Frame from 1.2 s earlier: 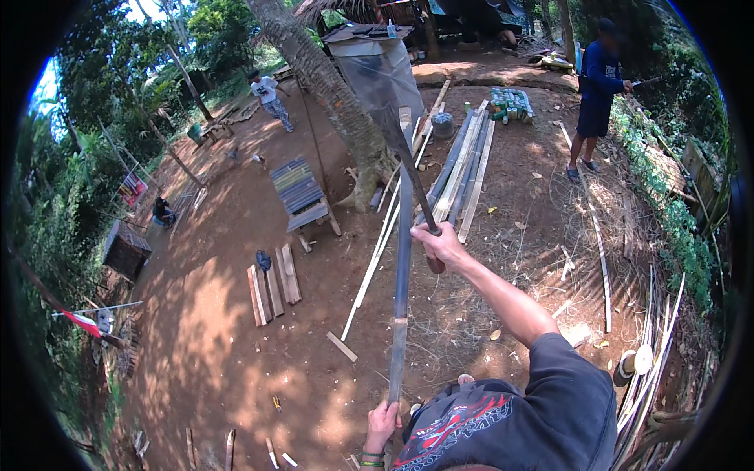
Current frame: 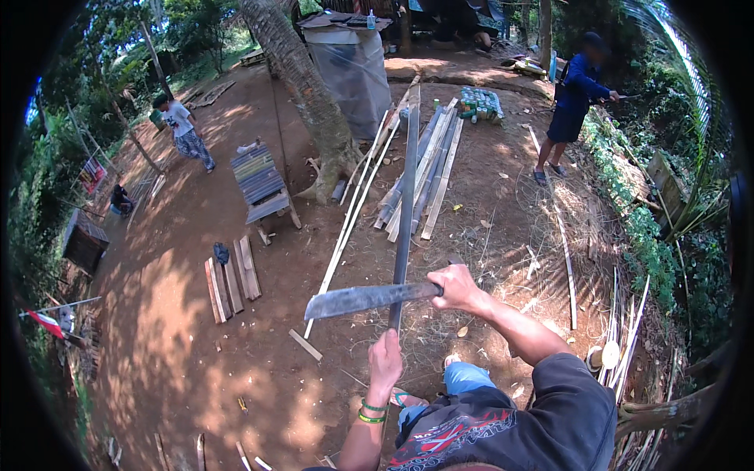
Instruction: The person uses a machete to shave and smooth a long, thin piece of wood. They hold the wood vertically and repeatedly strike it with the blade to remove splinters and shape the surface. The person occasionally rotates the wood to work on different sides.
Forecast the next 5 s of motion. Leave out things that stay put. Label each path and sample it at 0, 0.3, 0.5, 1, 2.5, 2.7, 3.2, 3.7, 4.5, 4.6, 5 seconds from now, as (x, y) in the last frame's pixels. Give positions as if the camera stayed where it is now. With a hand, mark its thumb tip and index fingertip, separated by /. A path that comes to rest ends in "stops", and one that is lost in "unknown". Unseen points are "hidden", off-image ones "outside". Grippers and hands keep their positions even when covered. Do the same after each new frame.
machete: (379, 296) (399, 212) (398, 318) (455, 166) (435, 222) (503, 105) (423, 297) (491, 118) (506, 106) (504, 116) (434, 230)
long bamboo slat: (404, 235) (407, 232) (411, 224) (414, 241) (433, 247) (442, 256) (436, 245) (449, 259) (434, 252) (435, 254) (458, 238)
left hand: (391, 334)/(395, 351) (397, 340)/(404, 358) (399, 340)/(405, 359) (413, 351)/(417, 363) (419, 314)/(433, 337) (422, 334)/(434, 355) (431, 311)/(439, 322) (441, 341)/(446, 354) (433, 347)/(435, 362) (433, 348)/(436, 362) (448, 318)/(448, 334)
right hand: (437, 288)/(442, 284) (449, 243)/(457, 246) (446, 287)/(447, 282) (478, 208)/(481, 211) (481, 212)/(487, 206) (522, 147)/(523, 151) (469, 292)/(473, 284) (517, 157)/(519, 159) (524, 148)/(526, 151) (522, 160)/(525, 165) (459, 273)/(458, 276)

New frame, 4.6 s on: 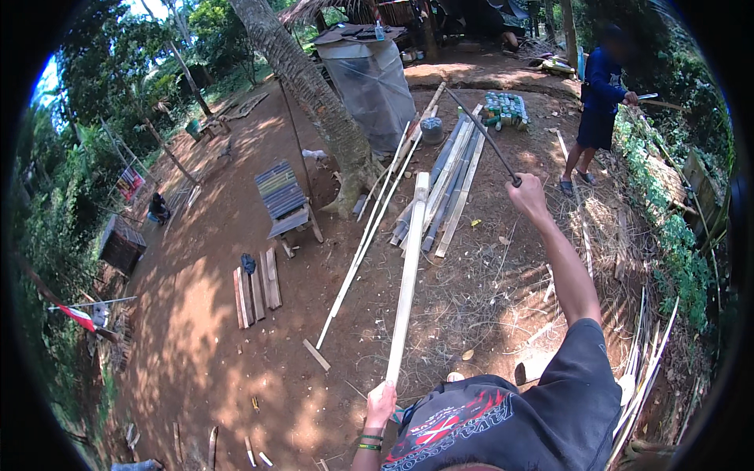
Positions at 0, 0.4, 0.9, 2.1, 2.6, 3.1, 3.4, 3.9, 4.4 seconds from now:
machete: (485, 134) (395, 268) (446, 123) (421, 206) (363, 166) (426, 238) (462, 292) (453, 244) (433, 275)
long bamboo slat: (406, 288) (424, 276) (424, 303) (402, 270) (356, 211) (353, 189) (364, 183) (362, 162) (354, 168)
left hand: (391, 381)/(396, 395) (409, 356)/(411, 369) (403, 447)/(370, 439) (382, 409)/(376, 407) (360, 365)/(355, 367) (330, 277)/(328, 289) (344, 247)/(339, 257) (349, 213)/(344, 222) (356, 193)/(350, 192)
right hand: (508, 186)/(514, 190) (417, 314)/(419, 315) (437, 196)/(439, 203) (403, 245)/(411, 247) (347, 197)/(354, 200) (414, 239)/(421, 249) (457, 302)/(467, 309) (443, 258)/(446, 263) (420, 287)/(421, 291)

